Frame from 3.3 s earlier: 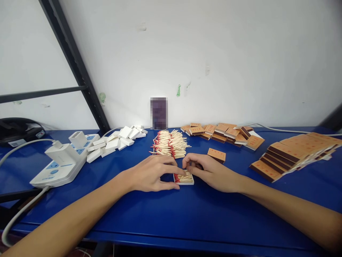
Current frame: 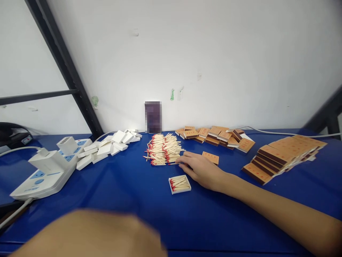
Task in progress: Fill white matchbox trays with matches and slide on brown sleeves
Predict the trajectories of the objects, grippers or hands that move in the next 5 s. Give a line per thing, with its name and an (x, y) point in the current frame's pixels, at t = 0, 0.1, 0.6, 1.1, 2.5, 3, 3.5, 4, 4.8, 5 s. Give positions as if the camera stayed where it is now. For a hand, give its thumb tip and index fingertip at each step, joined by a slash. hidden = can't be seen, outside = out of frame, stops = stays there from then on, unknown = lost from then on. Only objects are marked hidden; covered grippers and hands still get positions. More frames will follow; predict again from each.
few red-tipped matches: hidden hidden (175, 167) (175, 167) (174, 168) (174, 169) (173, 168) (173, 168) (164, 176) (164, 175)
left hand: outside (160, 187)/(166, 185) (161, 164)/(165, 164) (168, 171)/(172, 168) (169, 171)/(172, 167) (171, 172)/(174, 168) (170, 172)/(171, 169) (173, 171)/(170, 167) (159, 176)/(156, 179) (158, 177)/(157, 179)
right hand: (181, 164)/(177, 166) (181, 164)/(175, 164) (180, 166)/(177, 166) (183, 166)/(183, 170) (176, 169)/(179, 172) (179, 168)/(179, 172) (182, 167)/(177, 169) (181, 166)/(178, 169) (183, 169)/(178, 171) (183, 171)/(178, 173)

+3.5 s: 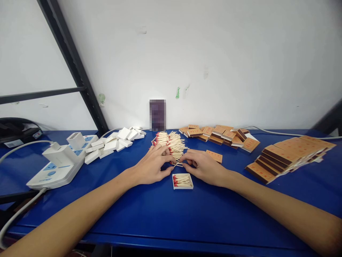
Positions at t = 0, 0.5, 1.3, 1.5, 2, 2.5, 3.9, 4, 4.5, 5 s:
brown matchbox sleeve: (214, 156) (214, 156) (214, 156) (214, 156) (214, 156) (214, 156) (200, 177) (199, 177) (193, 179) (188, 180)
few red-tipped matches: (177, 165) (177, 164) (168, 172) (168, 171) (184, 177) hidden hidden hidden hidden hidden
left hand: (174, 168)/(175, 165) (177, 167)/(174, 164) (163, 172)/(160, 174) (162, 172)/(161, 174) (180, 178)/(178, 180) (177, 171)/(173, 173) (179, 185)/(186, 178) (179, 184)/(187, 178) (179, 183)/(188, 173) (183, 193)/(189, 163)
right hand: (185, 164)/(181, 165) (184, 163)/(181, 166) (186, 165)/(181, 167) (187, 167)/(182, 169) (189, 179)/(193, 181) (189, 184)/(189, 180) (207, 185)/(200, 175) (205, 185)/(200, 175) (195, 187)/(196, 176) (191, 191)/(178, 180)

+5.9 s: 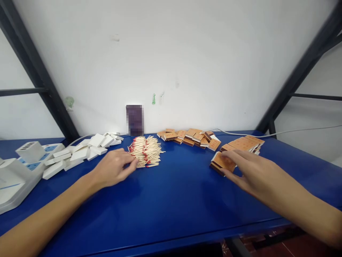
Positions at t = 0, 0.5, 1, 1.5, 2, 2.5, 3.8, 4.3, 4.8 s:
brown matchbox sleeve: (224, 162) (218, 163) (219, 169) stops
white matchbox tray: hidden hidden (106, 139) (128, 156) (151, 204) stops
brown matchbox sleeve: hidden hidden (165, 136) (168, 147) (169, 162) stops
small bunch of red-tipped matches: hidden hidden hidden hidden hidden (147, 179) (140, 180) (142, 180) (148, 182)
left hand: (137, 161)/(130, 170) (106, 143)/(106, 139) (108, 144)/(109, 136) (128, 158)/(136, 159) (137, 175)/(131, 182) (133, 174)/(133, 176) (131, 175)/(132, 178) (139, 179)/(139, 182) (133, 173)/(136, 175)
right hand: (223, 169)/(221, 162) (220, 169)/(220, 170) (175, 138)/(168, 135) (175, 153)/(168, 144) (149, 174)/(148, 173) (152, 177)/(154, 181) (145, 179)/(146, 180) (147, 179)/(147, 181) (152, 181)/(156, 183)

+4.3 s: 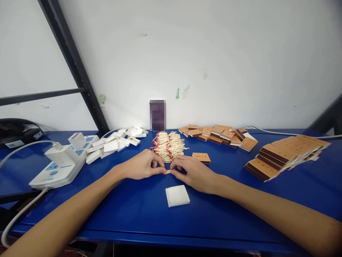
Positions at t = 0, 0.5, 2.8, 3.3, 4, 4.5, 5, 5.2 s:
white matchbox tray: (177, 196) (177, 196) (185, 197) (177, 194) stops
small bunch of red-tipped matches: (167, 172) (173, 174) hidden (176, 195) stops
red-tipped match: hidden hidden (148, 159) (148, 159) (148, 160) (168, 176) hidden hidden
left hand: (165, 171)/(164, 174) (158, 165)/(161, 167) (178, 223)/(171, 233) unknown
right hand: (173, 172)/(172, 174) (178, 174)/(181, 177) (188, 194)/(188, 194) (185, 163)/(183, 163) (184, 163)/(184, 164) (184, 162)/(186, 164) (184, 163)/(185, 164) (184, 163)/(183, 163)

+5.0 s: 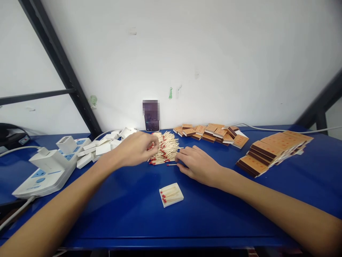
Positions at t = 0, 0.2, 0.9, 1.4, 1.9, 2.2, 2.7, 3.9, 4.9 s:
left hand: (155, 149)/(153, 155) (155, 153)/(153, 156) (163, 167)/(165, 166) (164, 172)/(171, 169) (164, 172)/(172, 168) (167, 172)/(172, 167) (163, 174)/(164, 175) (159, 172)/(154, 174) (155, 167)/(155, 170)
right hand: (178, 164)/(179, 164) (178, 163)/(177, 163) (177, 164)/(175, 163) (178, 167)/(177, 168) (177, 168)/(176, 168) (180, 169)/(179, 171) (181, 169)/(181, 173) (183, 176)/(182, 178) (178, 167)/(175, 166)

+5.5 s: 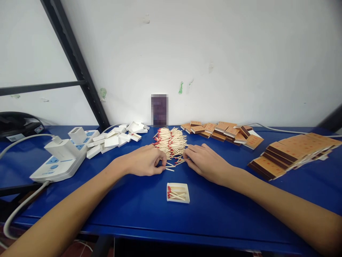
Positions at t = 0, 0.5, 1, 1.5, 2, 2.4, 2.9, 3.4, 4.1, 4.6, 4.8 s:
left hand: (161, 169)/(162, 171) (170, 192)/(171, 190) (166, 167)/(167, 165) (165, 165)/(164, 166) (164, 164)/(163, 167) (168, 165)/(167, 166) (167, 164)/(164, 166) (176, 188)/(174, 184) (167, 194)/(159, 195) (173, 170)/(166, 170) (165, 160)/(163, 160)
right hand: (186, 158)/(188, 162) (185, 158)/(187, 163) (184, 161)/(186, 165) (185, 183)/(190, 193) (181, 176)/(183, 183) (186, 163)/(183, 163) (186, 165)/(189, 169) (187, 159)/(188, 163) (183, 163)/(182, 162) (181, 164)/(184, 167) (182, 166)/(185, 169)

